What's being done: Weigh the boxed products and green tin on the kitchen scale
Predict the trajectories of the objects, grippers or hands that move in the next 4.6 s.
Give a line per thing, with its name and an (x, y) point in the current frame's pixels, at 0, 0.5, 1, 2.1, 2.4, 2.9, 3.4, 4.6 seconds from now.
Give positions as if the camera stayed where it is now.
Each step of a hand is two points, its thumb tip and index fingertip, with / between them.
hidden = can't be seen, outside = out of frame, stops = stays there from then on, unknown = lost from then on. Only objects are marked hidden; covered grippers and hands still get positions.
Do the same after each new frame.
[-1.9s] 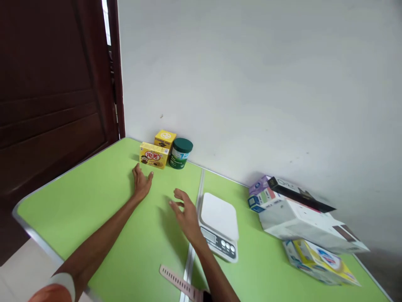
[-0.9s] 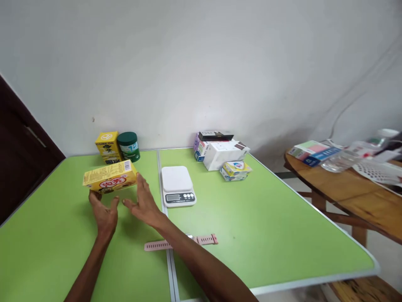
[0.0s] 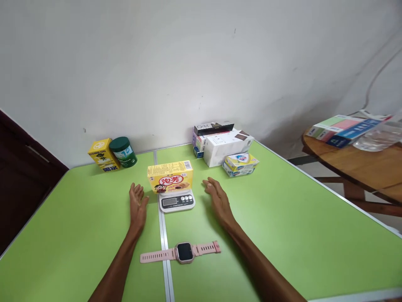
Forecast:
long yellow snack box: (170, 178) (170, 178) (209, 165) (224, 159) stops
round green tin: (123, 153) (123, 153) (123, 153) (123, 153) (123, 153) (123, 153) (124, 157) (173, 167)
left hand: (148, 194)/(135, 183) (160, 191)/(144, 174) (201, 171)/(193, 165) (216, 168)/(208, 154) (161, 177)/(156, 167) (133, 171)/(119, 164) (136, 161)/(118, 160) (175, 181)/(158, 166)
right hand: (208, 183)/(205, 177) (195, 188)/(193, 176) (233, 172)/(234, 160) (256, 168)/(273, 153) (247, 168)/(255, 153) (130, 145)/(131, 149) (132, 144)/(131, 149) (199, 166)/(188, 169)

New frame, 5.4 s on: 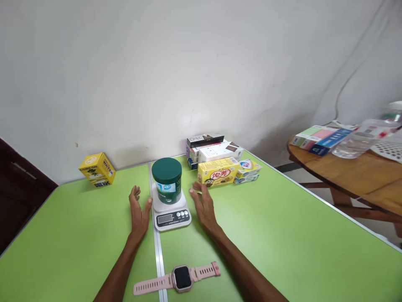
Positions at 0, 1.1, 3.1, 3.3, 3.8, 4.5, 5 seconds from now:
round green tin: (168, 180) (268, 185) (266, 179) stops
yellow cube-shaped COME ON box: (97, 169) (97, 169) (95, 188) (96, 196) (163, 185) (167, 183) (167, 183)
left hand: (148, 197)/(137, 186) (290, 208)/(260, 174) (89, 198)/(97, 195) (90, 215)/(100, 206) (160, 203)/(160, 190) (138, 198)/(139, 189) (144, 200)/(143, 193)
right hand: (191, 189)/(192, 183) (267, 201)/(278, 184) (90, 205)/(101, 192) (94, 216)/(104, 201) (164, 197)/(166, 191) (199, 191)/(193, 186) (199, 193)/(194, 191)

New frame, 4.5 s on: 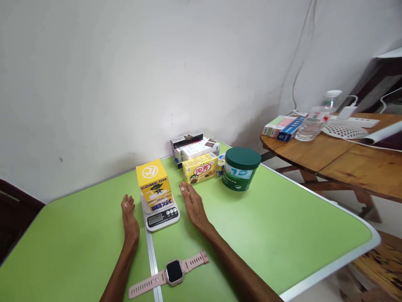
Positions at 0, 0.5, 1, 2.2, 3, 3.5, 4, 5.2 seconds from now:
round green tin: (241, 169) (241, 169) (241, 169) (241, 169) (241, 169) (253, 182) (242, 214) (149, 185)
yellow cube-shaped COME ON box: (155, 185) (155, 185) (155, 184) (215, 174) stops
left hand: (127, 202)/(129, 195) (133, 204)/(133, 198) (159, 194)/(146, 171) (221, 192)/(199, 168) (225, 232)/(218, 208) (262, 215)/(236, 185) (253, 250)/(220, 204) (132, 205)/(127, 197)
right hand: (182, 187)/(178, 184) (184, 189)/(181, 189) (184, 189)/(181, 191) (236, 190)/(235, 186) (278, 165)/(256, 166) (286, 162)/(253, 167) (266, 214)/(240, 207) (184, 193)/(179, 189)

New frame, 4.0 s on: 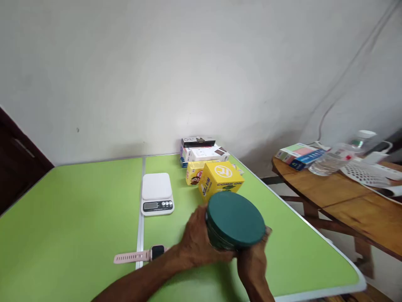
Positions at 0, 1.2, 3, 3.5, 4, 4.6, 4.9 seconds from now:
round green tin: (234, 222) (152, 173) (92, 160) stops
yellow cube-shaped COME ON box: (220, 181) (220, 181) (220, 181) (220, 181) (219, 182) (227, 192) (189, 177)
left hand: (235, 254)/(215, 207) (133, 186)/(129, 179) (101, 163)/(86, 160) (101, 161)/(78, 157) (223, 197)/(209, 166) (230, 207)/(215, 172) (187, 190)/(176, 158)
right hand: (257, 228)/(233, 216) (184, 189)/(179, 185) (112, 191)/(113, 180) (170, 202)/(169, 193) (255, 189)/(236, 182) (230, 206)/(226, 204) (193, 191)/(193, 191)

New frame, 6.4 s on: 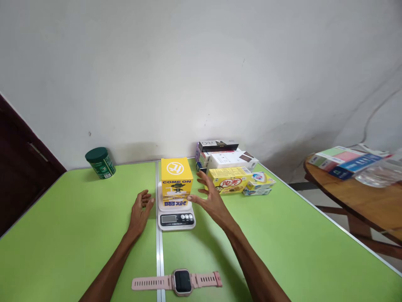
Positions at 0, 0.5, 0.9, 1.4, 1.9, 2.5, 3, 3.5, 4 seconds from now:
long yellow snack box: (229, 181) (229, 181) (229, 181) (229, 181) (229, 181) (229, 181) (223, 178) (189, 181) (171, 187)
yellow cube-shaped COME ON box: (176, 181) (172, 173) (127, 166) (121, 161) (120, 158) stops
left hand: (153, 198)/(149, 192) (110, 183)/(96, 181) (115, 178)/(94, 174) (115, 175)/(99, 169) (112, 178)/(94, 172) (162, 179)/(145, 166) (225, 185)/(217, 174) (185, 189)/(179, 176) (159, 194)/(155, 181)
right hand: (187, 194)/(196, 174) (164, 182)/(171, 171) (122, 172)/(133, 160) (117, 167)/(125, 157) (118, 173)/(126, 158) (262, 192)/(254, 188) (248, 188)/(250, 178) (221, 199)/(220, 182) (206, 197)/(203, 191)

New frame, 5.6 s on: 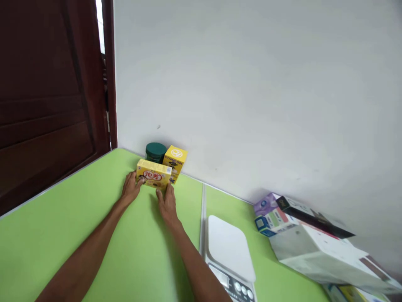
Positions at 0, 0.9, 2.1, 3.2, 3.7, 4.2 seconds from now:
stack of yellow and white soap boxes: (347, 294) (347, 294) outside (244, 247) (253, 254) (253, 254)
left hand: (143, 179)/(141, 176) (163, 203)/(150, 190) unknown

